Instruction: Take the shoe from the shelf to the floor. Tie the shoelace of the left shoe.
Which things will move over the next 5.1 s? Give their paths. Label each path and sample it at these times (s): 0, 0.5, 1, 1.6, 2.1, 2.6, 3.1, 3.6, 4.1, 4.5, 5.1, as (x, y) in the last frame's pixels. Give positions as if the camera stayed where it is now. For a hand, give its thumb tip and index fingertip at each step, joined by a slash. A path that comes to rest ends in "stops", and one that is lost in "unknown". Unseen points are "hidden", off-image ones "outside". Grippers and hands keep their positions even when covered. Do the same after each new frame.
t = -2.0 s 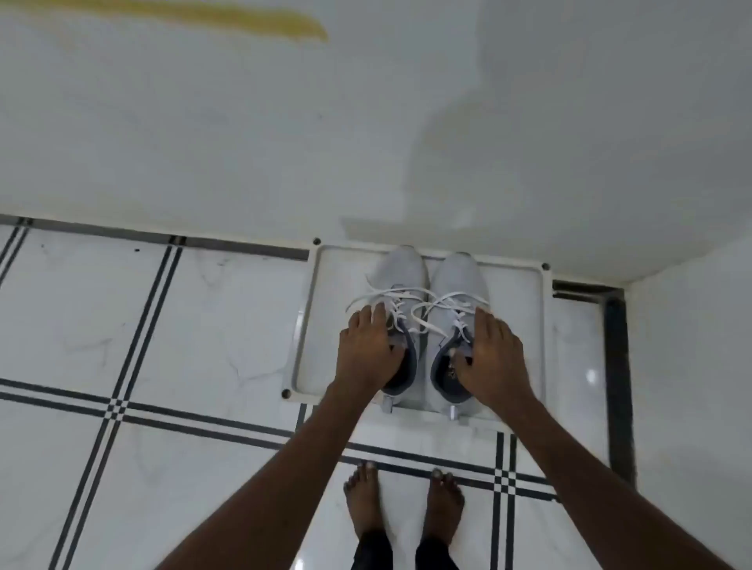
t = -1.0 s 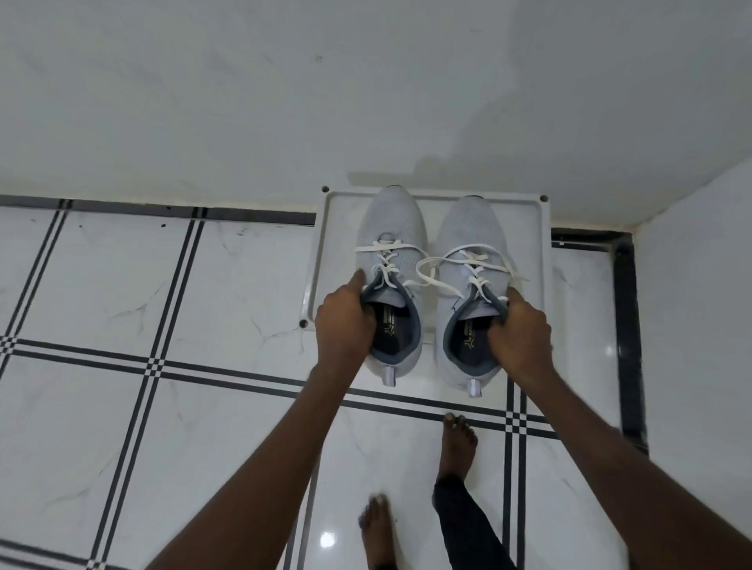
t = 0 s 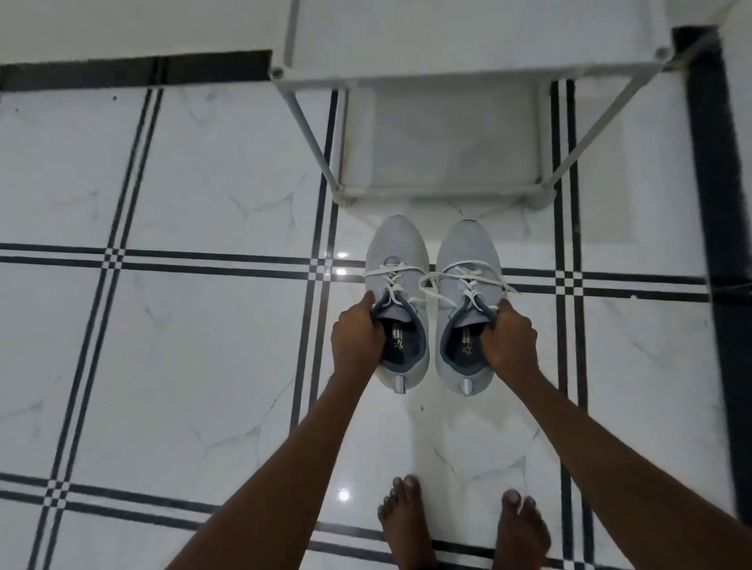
grey sneaker with white laces: (397, 302) (401, 291) (398, 293) (382, 292) (381, 292) (373, 295) (371, 298) (369, 302) stops
grey sneaker with white laces: (468, 306) (452, 287) stops
left hand: (369, 320)/(374, 297) (385, 306)/(384, 289) (347, 296)/(353, 305) (324, 296)/(322, 298) (366, 294)/(362, 291) (349, 300)/(347, 297) (323, 283)/(324, 282) (377, 269)/(378, 262) (369, 267)/(371, 266) (357, 270)/(364, 264) (361, 273)/(362, 254)
right hand: (495, 325)/(497, 318) (466, 306)/(476, 295) (408, 299)/(412, 293) (392, 299)/(399, 301) (395, 296)/(400, 303) (407, 292)/(414, 300) (400, 288)/(408, 296) (377, 243)/(377, 243) (387, 242)/(390, 244) (369, 278)/(360, 276) (375, 268)/(368, 269)

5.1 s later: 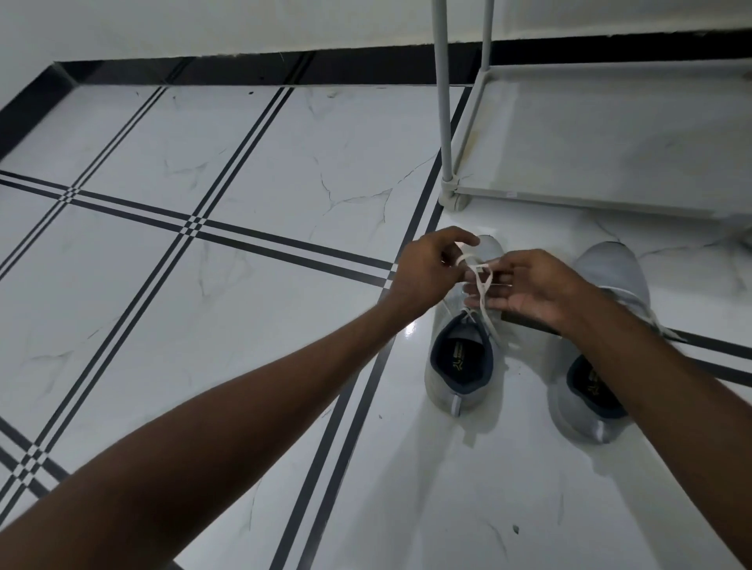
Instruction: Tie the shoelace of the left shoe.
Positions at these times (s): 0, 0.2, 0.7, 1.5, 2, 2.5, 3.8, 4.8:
grey sneaker with white laces: (465, 326) (468, 323) (462, 320) (462, 327) (455, 332) stops
left hand: (467, 274)/(474, 247) (443, 281)/(436, 261) (447, 312)/(445, 300) (416, 340)/(418, 336) (415, 273)/(413, 288) (404, 313)/(390, 328) (462, 298)/(467, 304) (458, 305)/(449, 306)
right hand: (489, 273)/(476, 274) (528, 253)/(532, 254) (492, 304)/(484, 308) (496, 329)/(504, 343) (510, 281)/(507, 296) (484, 282)/(471, 287) (465, 302)/(460, 285) (472, 313)/(456, 308)

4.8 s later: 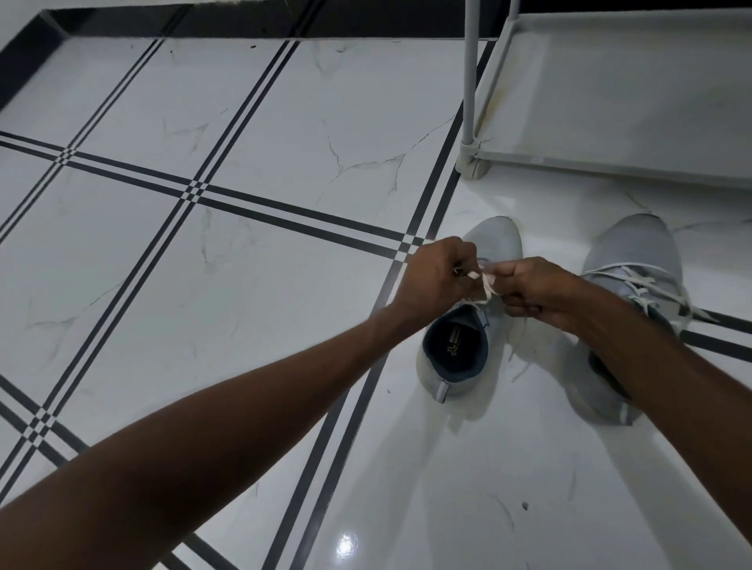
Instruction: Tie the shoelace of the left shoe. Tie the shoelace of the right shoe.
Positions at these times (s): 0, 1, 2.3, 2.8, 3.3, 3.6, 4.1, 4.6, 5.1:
grey sneaker with white laces: (626, 316) (626, 316) (626, 316) (635, 319) (635, 322) (632, 326) (631, 334) (643, 335) (642, 336)
left hand: (475, 278)/(466, 279) (410, 295)/(403, 297) (478, 292)/(458, 297) (598, 326)/(574, 318) (595, 310)/(582, 317) (552, 305)/(553, 315) (553, 260)/(548, 263) (682, 292)/(677, 281) (698, 306)/(678, 323)
right hand: (489, 287)/(472, 281) (542, 334)/(541, 340) (522, 315)/(525, 302) (664, 326)/(678, 327) (686, 338)/(704, 365) (710, 349)/(737, 376) (731, 324)/outside (733, 273)/(738, 277) (702, 259)/(710, 255)

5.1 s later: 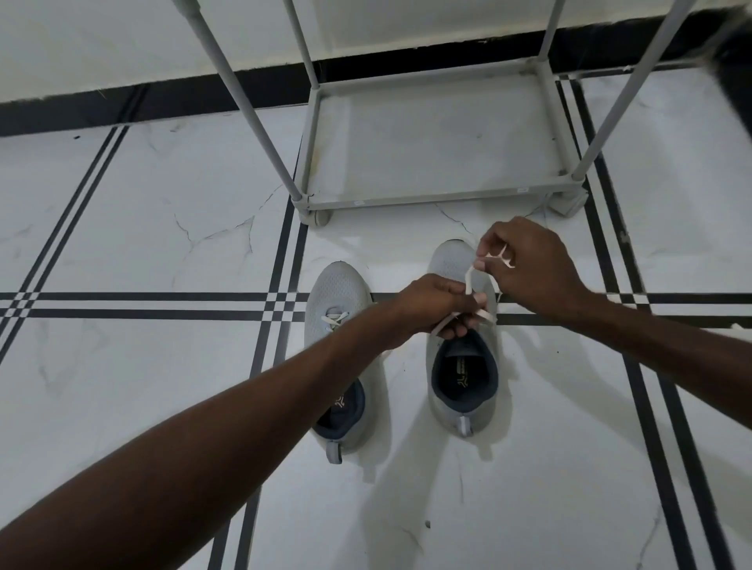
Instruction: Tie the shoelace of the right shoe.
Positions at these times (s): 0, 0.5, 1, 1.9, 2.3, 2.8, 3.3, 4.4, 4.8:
left hand: (484, 301)/(480, 317) (459, 290)/(463, 287) (387, 289)/(397, 303) (431, 323)/(429, 326) (409, 335)/(413, 346) (410, 290)/(410, 306) (456, 285)/(453, 299) (455, 308)/(468, 311) (456, 324)/(452, 321)
right hand: (479, 262)/(483, 257) (461, 309)/(451, 307) (538, 278)/(542, 287) (509, 328)/(519, 348) (526, 329)/(547, 347) (526, 307)/(527, 328) (477, 311)/(466, 314) (472, 315)/(468, 298) (476, 315)/(463, 317)

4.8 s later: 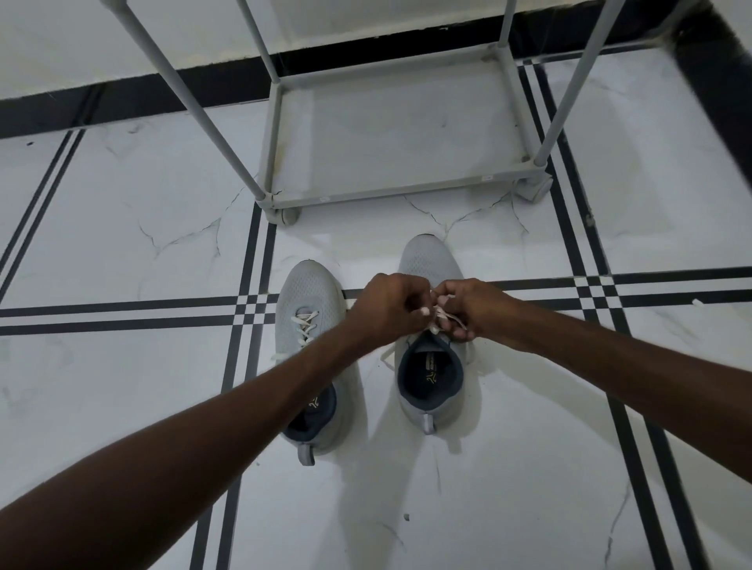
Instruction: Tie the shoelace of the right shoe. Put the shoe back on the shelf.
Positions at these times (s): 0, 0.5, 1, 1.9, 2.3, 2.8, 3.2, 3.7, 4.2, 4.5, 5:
grey sneaker with white laces: (311, 354) (311, 354) (311, 354) (311, 354) (311, 354) (311, 354) (312, 355) (330, 357) (359, 331) (315, 254) hidden
grey sneaker with white laces: (430, 330) (431, 334) (430, 333) (433, 337) (436, 339) (434, 344) (436, 345) (436, 351) (438, 316) (468, 206) hidden
left hand: (424, 318)/(419, 315) (408, 312)/(400, 312) (358, 343)/(373, 350) (426, 357)/(414, 334) (407, 337)/(408, 329) (405, 352)/(400, 349) (334, 338)/(289, 298) (324, 407)/(308, 371) (331, 376)/(334, 334) (237, 332)/(257, 256) unknown
right hand: (444, 306)/(431, 310) (467, 304)/(462, 317) (507, 326)/(482, 331) (457, 336)/(442, 318) (447, 340)/(448, 330) (469, 339)/(465, 346) (429, 375)/(469, 331) (444, 394)/(461, 384) (464, 367)/(476, 359) (541, 295)/(533, 267) unknown

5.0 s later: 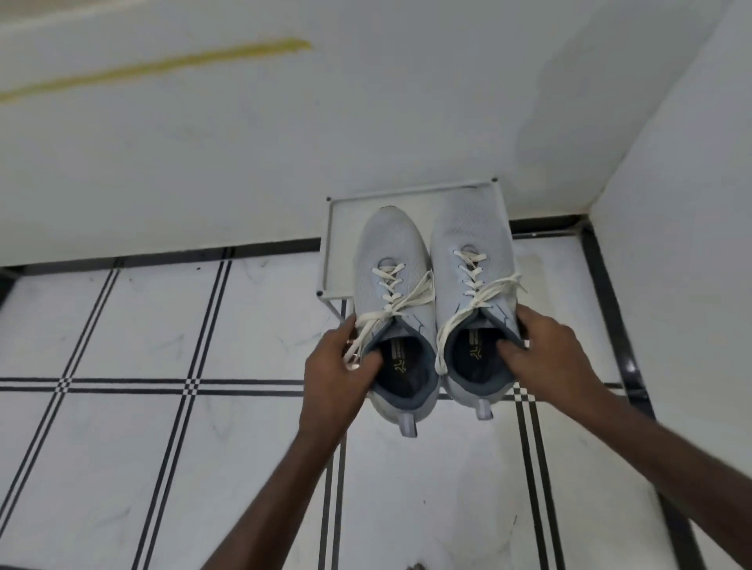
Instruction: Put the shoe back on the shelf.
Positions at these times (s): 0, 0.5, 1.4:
grey sneaker with white laces: (396, 315) (388, 170) (398, 230)
grey sneaker with white laces: (475, 300) (456, 162) (439, 224)
left hand: (374, 356)/(374, 318) (368, 196)/(376, 187) (379, 239)/(374, 233)
right hand: (503, 342)/(506, 333) (477, 197)/(480, 194) (450, 243)/(452, 240)

